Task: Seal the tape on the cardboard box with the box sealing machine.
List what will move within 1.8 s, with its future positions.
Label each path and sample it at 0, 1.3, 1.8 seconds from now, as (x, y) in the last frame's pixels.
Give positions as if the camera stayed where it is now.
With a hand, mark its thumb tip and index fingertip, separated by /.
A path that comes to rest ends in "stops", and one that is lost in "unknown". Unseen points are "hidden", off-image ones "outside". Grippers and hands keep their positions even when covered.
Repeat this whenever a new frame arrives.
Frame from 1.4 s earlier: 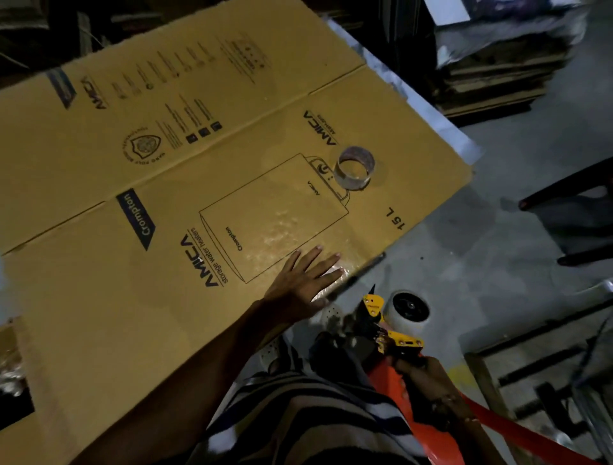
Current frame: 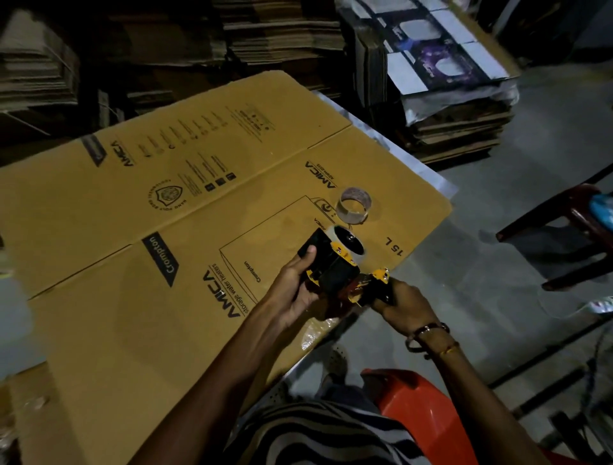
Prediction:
yellow and black tape dispenser: (345, 270) (280, 204) (266, 194)
left hand: (316, 252)/(325, 246) (253, 219)/(249, 211) (252, 210)/(243, 209)
right hand: (370, 300)/(374, 292) (316, 203)/(308, 187) (298, 189)/(288, 180)

